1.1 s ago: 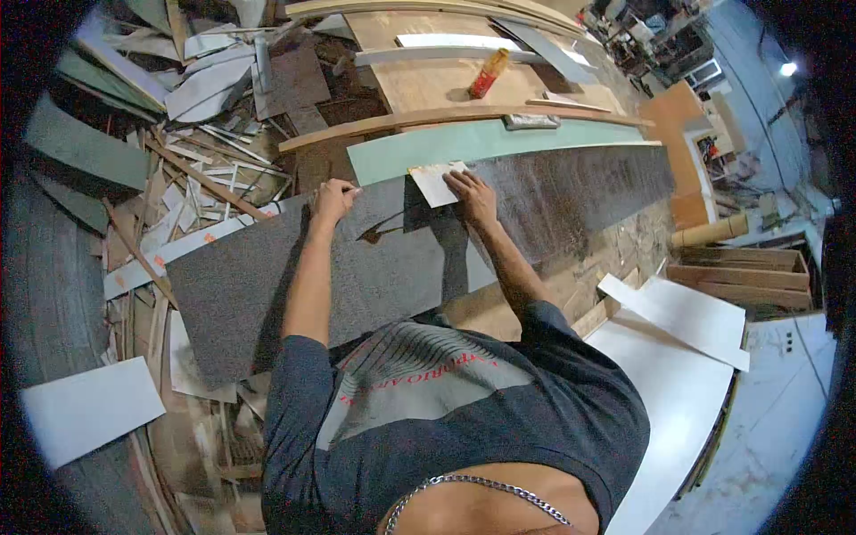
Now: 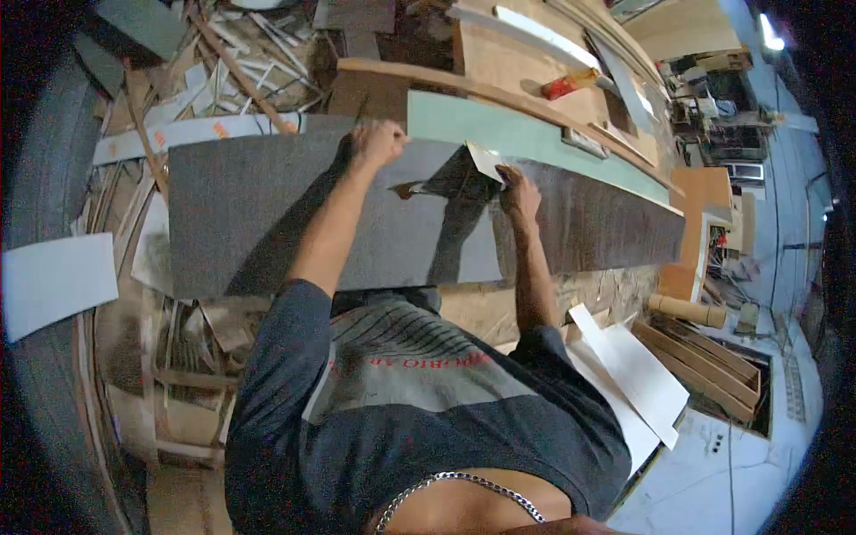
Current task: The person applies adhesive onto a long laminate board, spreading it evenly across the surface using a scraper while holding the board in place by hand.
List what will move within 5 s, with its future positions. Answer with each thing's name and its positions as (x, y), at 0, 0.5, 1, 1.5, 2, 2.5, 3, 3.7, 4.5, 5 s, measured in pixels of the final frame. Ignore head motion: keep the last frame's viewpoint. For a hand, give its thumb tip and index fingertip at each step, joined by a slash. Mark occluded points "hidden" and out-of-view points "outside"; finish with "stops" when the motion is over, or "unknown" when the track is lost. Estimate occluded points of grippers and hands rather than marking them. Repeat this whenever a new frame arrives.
white flat scraper card: (487, 163) (485, 245) (493, 327) (472, 186) (457, 169) (456, 169) (454, 176) (485, 163) (455, 234) (465, 335)
right hand: (513, 181)/(505, 163) (521, 247)/(509, 239) (501, 342)/(499, 337) (489, 205)/(490, 183) (470, 183)/(471, 166) (469, 189)/(471, 168) (473, 194)/(470, 178) (500, 190)/(498, 175) (490, 240)/(478, 228) (480, 346)/(476, 339)

